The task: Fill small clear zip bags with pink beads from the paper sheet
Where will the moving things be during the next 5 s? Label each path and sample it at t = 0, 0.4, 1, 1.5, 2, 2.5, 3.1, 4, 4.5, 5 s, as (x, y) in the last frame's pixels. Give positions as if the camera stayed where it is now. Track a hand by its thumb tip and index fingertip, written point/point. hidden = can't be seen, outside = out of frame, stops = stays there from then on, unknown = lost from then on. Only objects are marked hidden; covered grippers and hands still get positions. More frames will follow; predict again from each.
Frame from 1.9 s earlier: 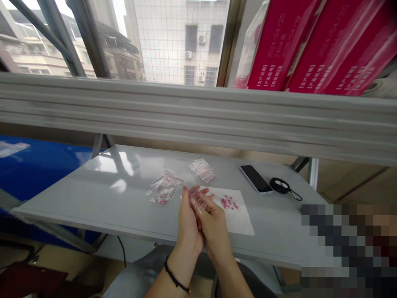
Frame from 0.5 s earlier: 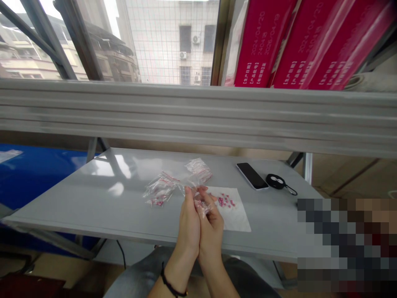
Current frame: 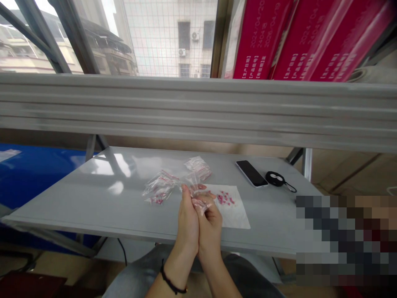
small clear zip bag: (198, 197) (199, 195) (201, 196) (205, 199) (204, 198) (200, 196) (201, 196) (205, 207) (201, 201) (195, 196)
small clear zip bag with red seal: hidden hidden hidden hidden hidden hidden (166, 200) (191, 225) (222, 224) (211, 201)
left hand: (186, 184)/(205, 190) (185, 183)/(207, 190) (186, 184)/(205, 190) (189, 184)/(210, 191) (192, 184)/(210, 197) (189, 184)/(206, 196) (190, 185)/(208, 194) (192, 188)/(212, 200) (189, 184)/(208, 197) (186, 189)/(193, 187)
right hand: (195, 201)/(192, 205) (195, 201)/(192, 199) (194, 201)/(192, 202) (197, 204)/(197, 197) (196, 201)/(194, 199) (193, 199)/(190, 198) (196, 199)/(191, 199) (203, 209)/(195, 204) (199, 202)/(191, 201) (216, 184)/(207, 192)

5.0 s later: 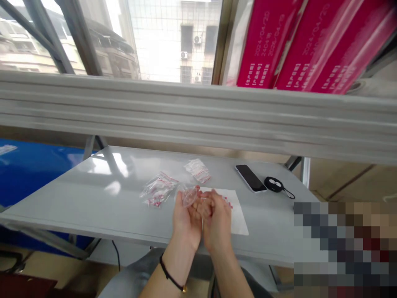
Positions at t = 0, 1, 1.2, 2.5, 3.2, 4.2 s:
small clear zip bag: (194, 199) (192, 170) (192, 170) hidden hidden hidden
small clear zip bag with red seal: (210, 204) (192, 195) outside hidden hidden hidden
right hand: (215, 187)/(205, 196) (235, 172)/(225, 184) (235, 173)/(225, 183) (230, 188)/(226, 188) (211, 207)/(204, 200) (213, 202)/(214, 210)

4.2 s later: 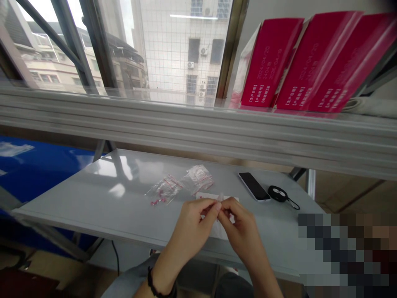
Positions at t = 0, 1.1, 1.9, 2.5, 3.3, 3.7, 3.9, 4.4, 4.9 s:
small clear zip bag with pink beads: (158, 195) (158, 195) (158, 195) (158, 195) (158, 195) (158, 195) (158, 195) (155, 196) (136, 197)
left hand: (220, 205)/(229, 213) (218, 213)/(213, 233) (206, 197)/(206, 190) (196, 191)/(199, 190) (197, 196)/(199, 196) (196, 196)/(199, 194) (189, 192)/(191, 189) (151, 195)/(149, 196) (142, 193)/(136, 191)
right hand: (216, 208)/(217, 216) (220, 204)/(217, 208) (204, 210)/(203, 220) (214, 209)/(208, 203) (215, 210)/(213, 215) (211, 211)/(209, 216) (213, 212)/(208, 212) (216, 213)/(210, 212) (216, 211)/(210, 208)

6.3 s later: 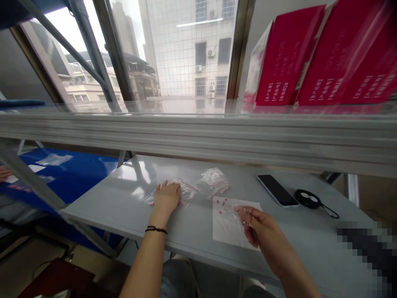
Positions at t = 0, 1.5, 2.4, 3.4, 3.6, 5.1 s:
small clear zip bag with red seal: (240, 214) (212, 212) (213, 217) (220, 218) (221, 217) (239, 214)
left hand: (177, 189)/(183, 185) (200, 196)/(219, 199) (197, 196)/(206, 194) (203, 198)/(219, 199) (206, 199)/(223, 198) (220, 206)/(229, 202)
right hand: (239, 210)/(234, 216) (213, 214)/(208, 215) (210, 216)/(210, 204) (215, 217)/(218, 205) (220, 215)/(221, 204) (239, 214)/(236, 210)

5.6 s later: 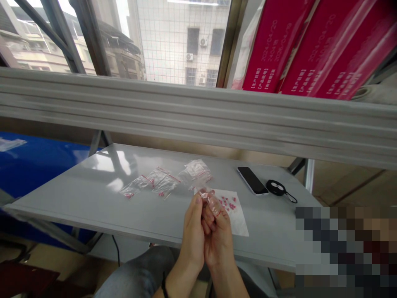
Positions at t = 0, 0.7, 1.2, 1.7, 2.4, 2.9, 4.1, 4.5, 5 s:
small clear zip bag with red seal: (210, 202) (191, 203) (186, 196) (185, 165) (191, 173) (191, 173) hidden hidden hidden
small clear zip bag with pink beads: (167, 185) (167, 185) (167, 185) (167, 185) (167, 185) (164, 179) (208, 193) (211, 197) (211, 197)
left hand: (201, 196)/(210, 194) (189, 198)/(192, 193) (183, 192)/(188, 183) (184, 157)/(186, 157) (166, 186)/(163, 181) (167, 189)/(167, 178) (200, 198)/(208, 195) (212, 198)/(214, 195) (211, 198)/(218, 196)
right hand: (211, 199)/(209, 204) (188, 209)/(183, 219) (238, 176)/(233, 184) (222, 184)/(220, 190) (220, 186)/(219, 192) (226, 181)/(223, 187) (215, 194)/(212, 199) (210, 199)/(213, 210) (211, 198)/(207, 202)

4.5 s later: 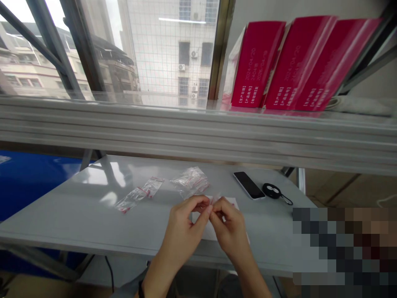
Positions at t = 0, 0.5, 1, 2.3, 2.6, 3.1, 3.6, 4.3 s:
small clear zip bag with pink beads: (209, 208) (209, 208) (208, 208) (211, 206) (208, 212) (206, 219) (203, 210) (203, 213)
left hand: (211, 207)/(213, 204) (210, 207)/(217, 204) (210, 205)/(213, 207) (211, 206)/(214, 207) (209, 207)/(213, 214) (205, 205)/(207, 217) (196, 205)/(201, 210) (195, 212)/(198, 221)
right hand: (209, 208)/(212, 220) (210, 207)/(205, 212) (207, 211)/(207, 219) (207, 210)/(208, 218) (206, 214)/(211, 224) (206, 211)/(212, 224) (205, 207)/(208, 219) (208, 218)/(200, 223)

